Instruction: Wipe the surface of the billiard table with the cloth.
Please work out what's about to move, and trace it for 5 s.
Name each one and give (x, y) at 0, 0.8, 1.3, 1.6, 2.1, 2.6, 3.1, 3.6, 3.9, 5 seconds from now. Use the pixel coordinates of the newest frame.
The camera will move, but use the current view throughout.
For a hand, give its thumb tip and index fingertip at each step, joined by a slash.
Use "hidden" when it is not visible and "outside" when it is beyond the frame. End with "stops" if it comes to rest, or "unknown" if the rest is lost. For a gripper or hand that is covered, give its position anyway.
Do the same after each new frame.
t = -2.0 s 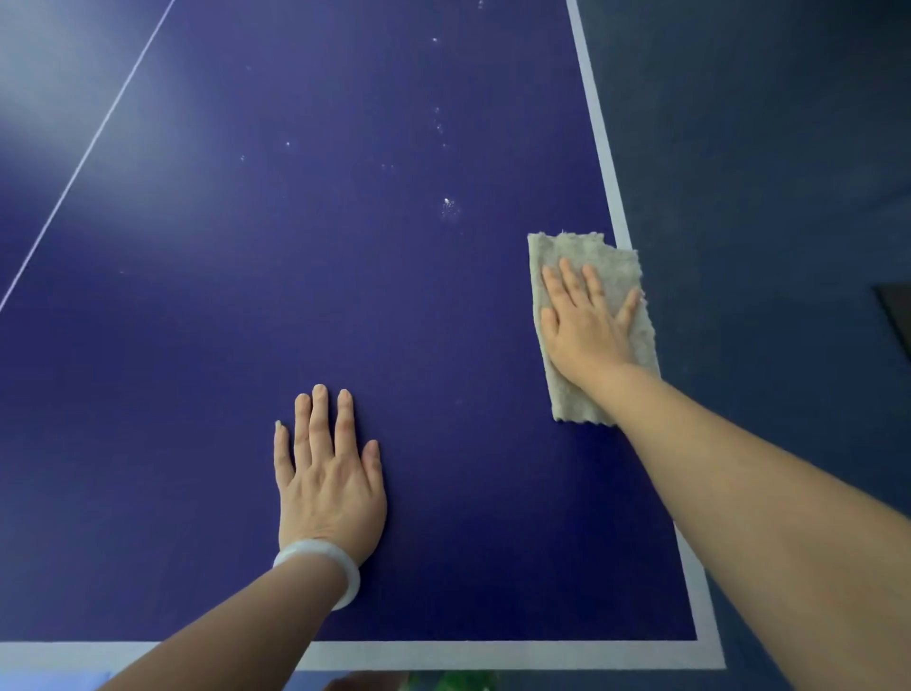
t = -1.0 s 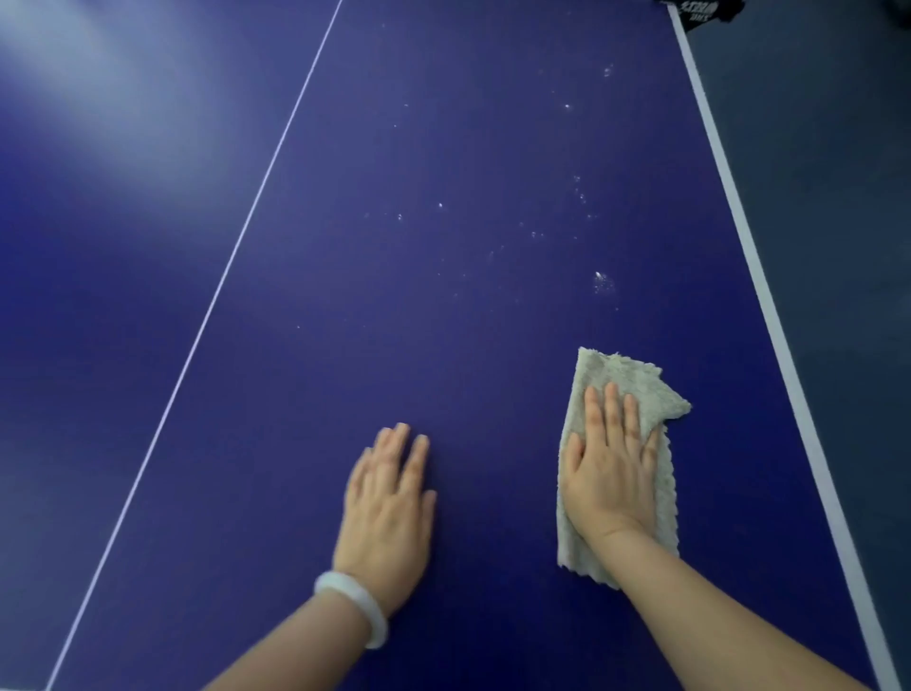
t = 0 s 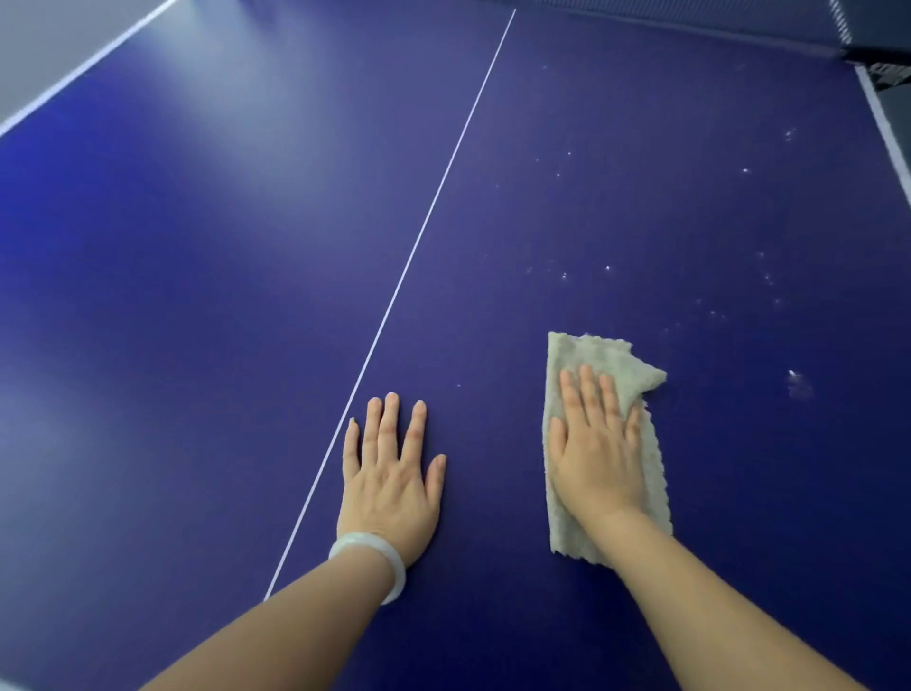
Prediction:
gray cleaning cloth: (604, 446) (499, 426) (574, 395) (618, 456) (715, 562) (750, 608) outside outside outside outside
left hand: (437, 452)/(414, 403) (436, 456)/(414, 406) (436, 455)/(413, 404) (436, 454)/(411, 405) (438, 455)/(412, 406) (679, 605)/(618, 531) (689, 610)/(621, 539) (684, 611)/(616, 541) (680, 601)/(615, 543) (815, 579)/(748, 550)
right hand: (568, 419)/(577, 372) (459, 412)/(455, 366) (543, 367)/(562, 329) (582, 435)/(582, 386) (679, 523)/(698, 471) (697, 566)/(710, 502) outside (910, 598)/(897, 527) (909, 605)/(886, 531) outside/(907, 517)

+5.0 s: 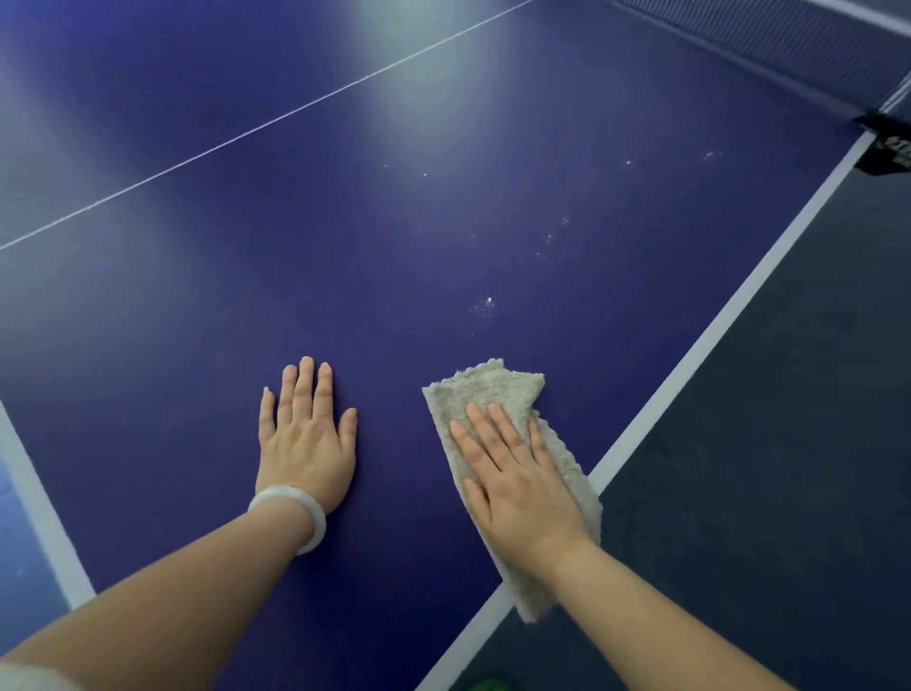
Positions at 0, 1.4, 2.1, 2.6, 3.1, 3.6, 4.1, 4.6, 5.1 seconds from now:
gray cleaning cloth: (515, 480) (540, 312) (526, 302) (451, 249) (470, 259) (571, 252) (571, 257) (635, 300) (641, 331)
left hand: (344, 406)/(316, 364) (345, 405)/(319, 373) (366, 302)/(311, 298) (362, 303)/(311, 301) (363, 304)/(312, 303) (358, 313)/(310, 306) (459, 379)/(411, 361) (482, 393)/(431, 372) (481, 396)/(432, 373)
right hand: (469, 475)/(463, 420) (505, 303)/(503, 263) (493, 319)/(465, 291) (419, 257)/(393, 230) (434, 264)/(408, 236) (540, 246)/(536, 215) (539, 250)/(534, 217) (600, 302)/(578, 268) (608, 337)/(579, 302)

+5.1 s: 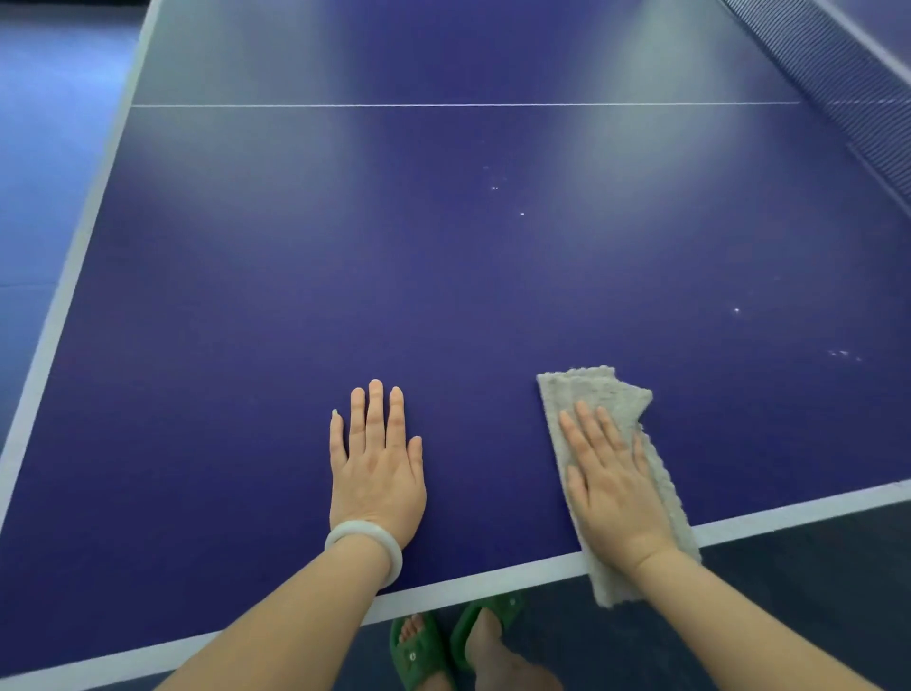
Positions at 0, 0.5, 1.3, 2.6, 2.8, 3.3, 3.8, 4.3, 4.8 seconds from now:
gray cleaning cloth: (615, 482) (559, 488) (679, 457) (692, 411) (709, 369) (695, 420) (811, 422) (804, 422) (905, 432)
left hand: (411, 437)/(389, 388) (414, 435)/(390, 387) (576, 386)/(540, 348) (594, 387)/(545, 353) (596, 385)/(546, 352) (582, 388)/(544, 355) (584, 388)/(544, 353) (610, 386)/(582, 352) (733, 363)/(693, 324)
right hand: (578, 465)/(574, 413) (517, 479)/(507, 427) (644, 430)/(653, 382) (654, 392)/(648, 347) (673, 356)/(662, 316) (656, 407)/(642, 363) (778, 396)/(778, 356) (771, 398)/(776, 358) (872, 405)/(882, 369)

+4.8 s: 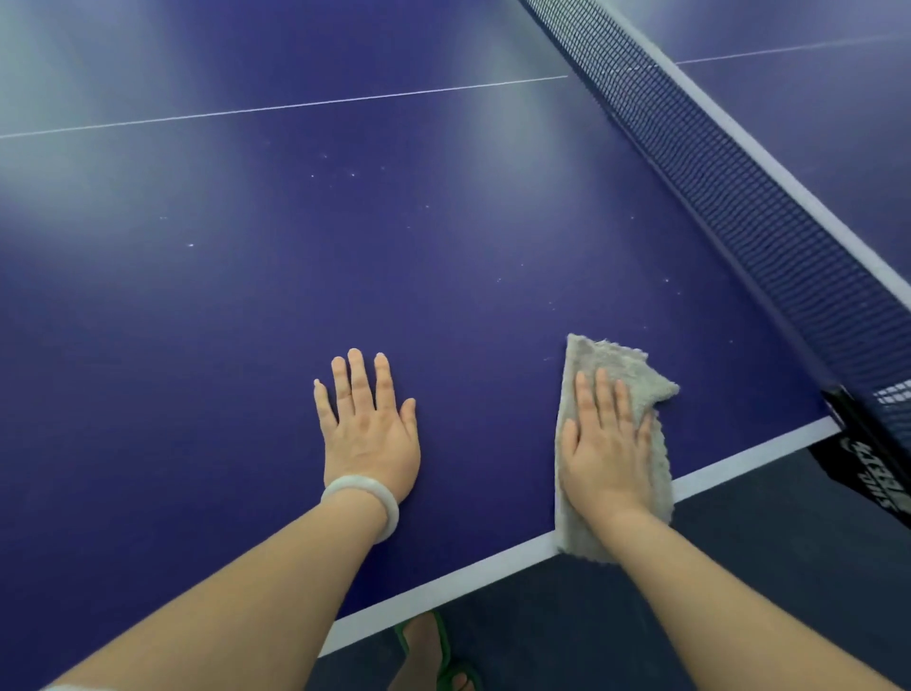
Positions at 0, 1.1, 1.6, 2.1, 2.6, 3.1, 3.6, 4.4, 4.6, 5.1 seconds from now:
gray cleaning cloth: (613, 446) (649, 407) (648, 399) (655, 403) (765, 390) (780, 382) (772, 358) (688, 280) (706, 278) (658, 276)
left hand: (405, 397)/(372, 354) (406, 396)/(372, 354) (478, 370)/(451, 332) (540, 353)/(489, 321) (537, 359)/(488, 327) stops
right hand: (579, 419)/(595, 373) (616, 374)/(633, 337) (614, 371)/(629, 334) (621, 381)/(628, 343) (729, 367)/(749, 333) (736, 357)/(757, 325) (731, 339)/(748, 303) (659, 264)/(666, 230) (671, 265)/(676, 230) (626, 274)/(606, 244)

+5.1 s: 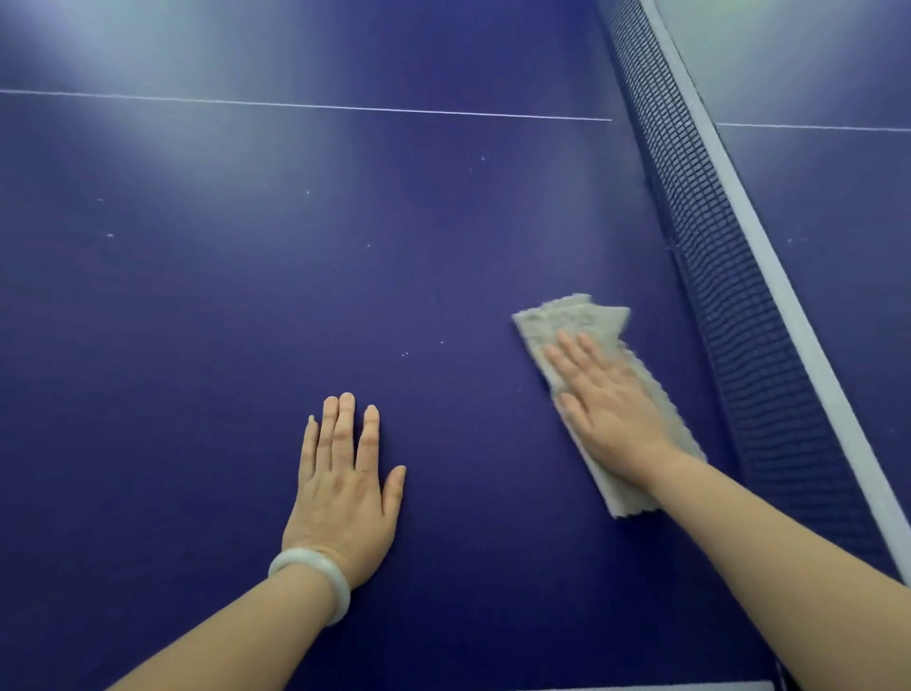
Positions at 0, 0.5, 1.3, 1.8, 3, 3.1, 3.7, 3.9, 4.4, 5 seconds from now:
gray cleaning cloth: (606, 403) (550, 398) (507, 421) (435, 331) (447, 338) (510, 363) (555, 376) (628, 371) (589, 281) (591, 225)
left hand: (396, 462)/(364, 410) (395, 463)/(366, 407) (341, 401)/(319, 364) (286, 354)/(258, 320) (278, 349)/(255, 314) (280, 351)/(255, 317) (453, 313)/(434, 272) (461, 309)/(435, 267) (460, 308)/(434, 288) (460, 308)/(437, 277)
right hand: (566, 388)/(558, 342) (511, 378)/(520, 329) (470, 394)/(502, 352) (405, 306)/(422, 263) (415, 315)/(439, 274) (482, 334)/(510, 297) (523, 347)/(552, 304) (598, 339)/(628, 299) (553, 267)/(550, 228) (556, 215)/(551, 180)

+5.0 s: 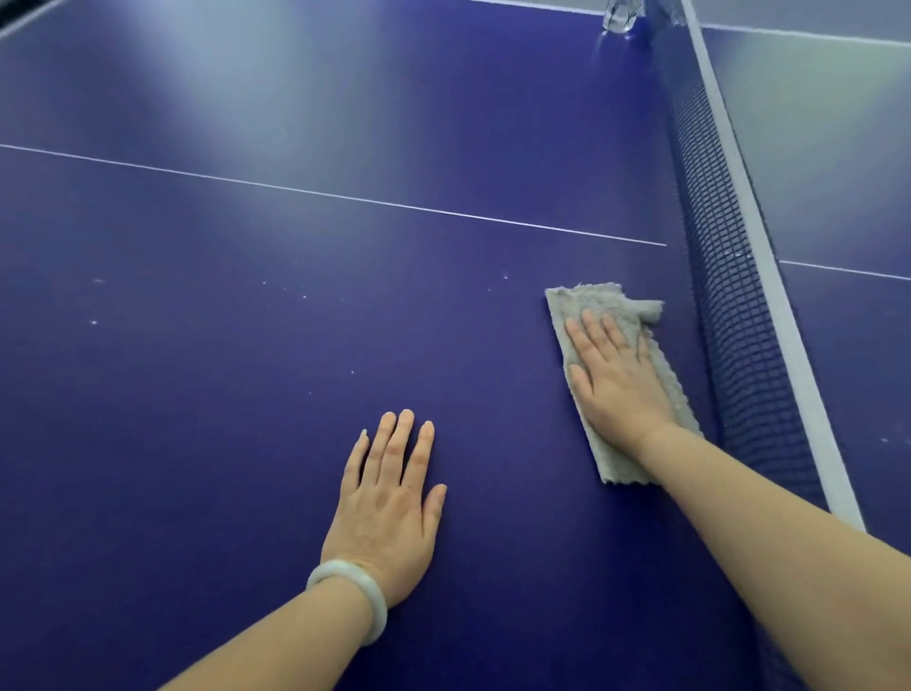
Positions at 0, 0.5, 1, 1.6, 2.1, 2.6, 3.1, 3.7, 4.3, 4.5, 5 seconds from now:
gray cleaning cloth: (621, 380) (589, 292) (613, 303) (665, 426) (559, 508) (522, 546) (366, 514) (365, 490) (421, 372) (460, 334) (314, 299)
left hand: (436, 481)/(421, 425) (437, 487)/(419, 436) (436, 485)/(418, 435) (437, 483)/(421, 425) (434, 482)/(419, 424) (232, 477)/(215, 425) (151, 462)/(137, 423) (147, 468)/(140, 426) (182, 380)/(153, 340) (183, 379)/(165, 348) (176, 378)/(161, 340)
right hand: (579, 361)/(580, 317) (556, 269)/(567, 241) (584, 275)/(601, 248) (632, 390)/(656, 351) (527, 464)/(560, 418) (494, 496)/(532, 450) (343, 470)/(394, 430) (336, 447)/(389, 411) (390, 337)/(421, 302) (432, 301)/(460, 272) (282, 301)/(255, 274)

